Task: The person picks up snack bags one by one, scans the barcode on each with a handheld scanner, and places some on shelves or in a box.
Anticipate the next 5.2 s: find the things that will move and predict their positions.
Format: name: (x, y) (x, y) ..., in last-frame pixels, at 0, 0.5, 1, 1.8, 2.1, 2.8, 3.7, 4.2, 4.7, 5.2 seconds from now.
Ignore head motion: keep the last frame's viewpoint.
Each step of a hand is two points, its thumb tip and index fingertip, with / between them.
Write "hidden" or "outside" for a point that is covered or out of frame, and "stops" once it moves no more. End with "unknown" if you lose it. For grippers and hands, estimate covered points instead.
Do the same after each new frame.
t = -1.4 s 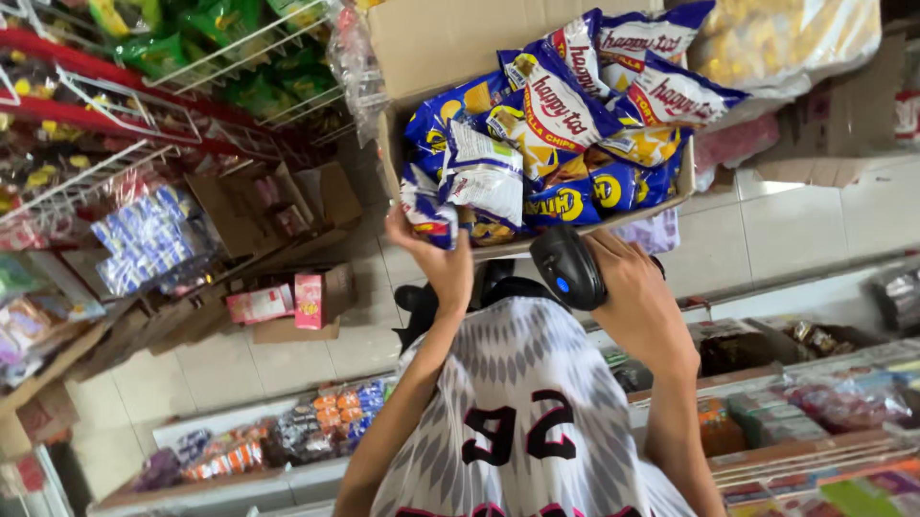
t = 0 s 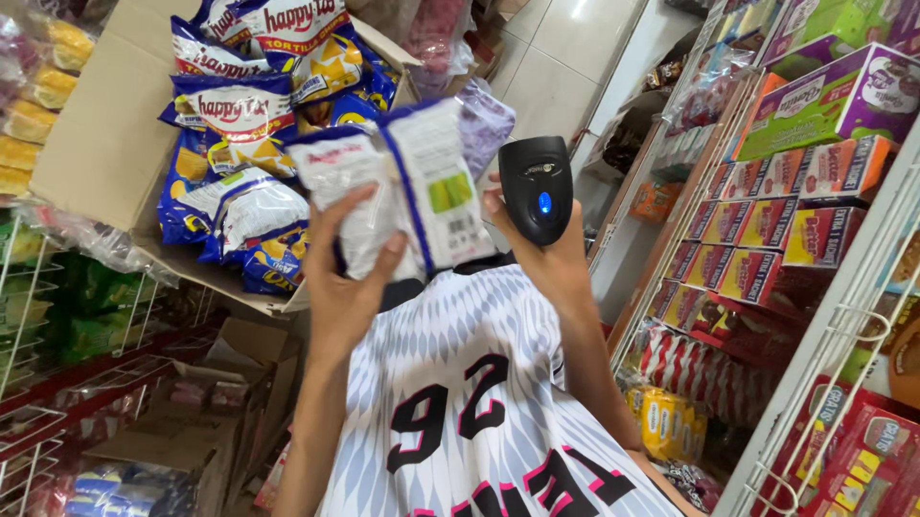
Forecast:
blue and white Happy Tos chip bag: (395, 194) (227, 242) (215, 338) outside outside outside outside outside outside outside
black handheld barcode scanner: (536, 187) (450, 293) (409, 293) (363, 377) (323, 459) outside outside outside outside outside
left hand: (402, 238)/(370, 193) (291, 269)/(235, 246) (248, 391)/(240, 338) outside outside outside outside outside outside outside
right hand: (490, 200)/(497, 183) (416, 334)/(439, 335) (375, 332)/(379, 321) (341, 365)/(320, 335) (282, 411)/(262, 399) outside outside outside outside outside

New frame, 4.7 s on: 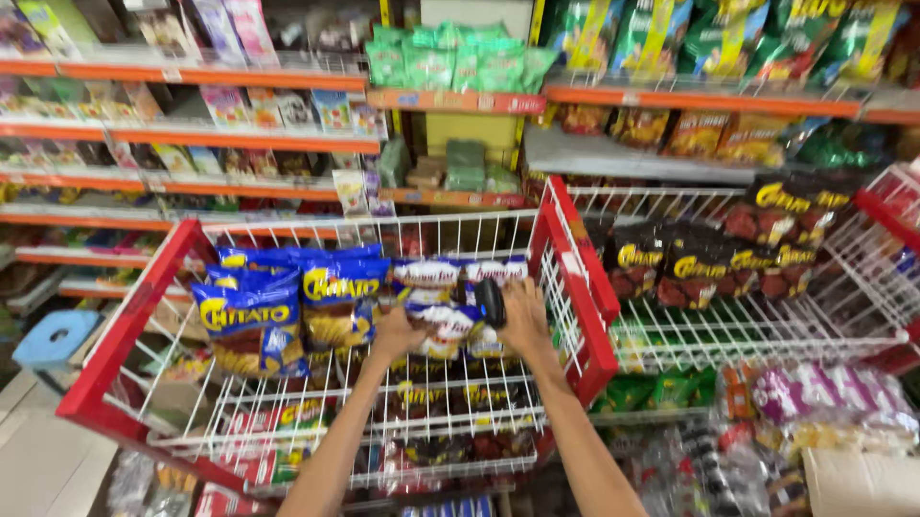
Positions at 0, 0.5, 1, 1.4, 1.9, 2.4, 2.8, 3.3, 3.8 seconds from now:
blue and white Happy Tos chip bag: (440, 327) (431, 308) (432, 298) (435, 299) (471, 330) (471, 330) hidden hidden hidden
black handheld barcode scanner: (492, 303) (491, 289) (496, 290) (496, 291) (623, 494) outside outside outside outside
left hand: (433, 328)/(418, 306) (418, 308)/(397, 305) (444, 341)/(442, 318) (464, 329)/(457, 310) (559, 433)/(568, 403) outside outside outside outside
right hand: (499, 325)/(499, 301) (505, 308)/(498, 280) (514, 308)/(505, 281) (508, 313)/(510, 276) (583, 501)/(607, 477) outside outside outside outside

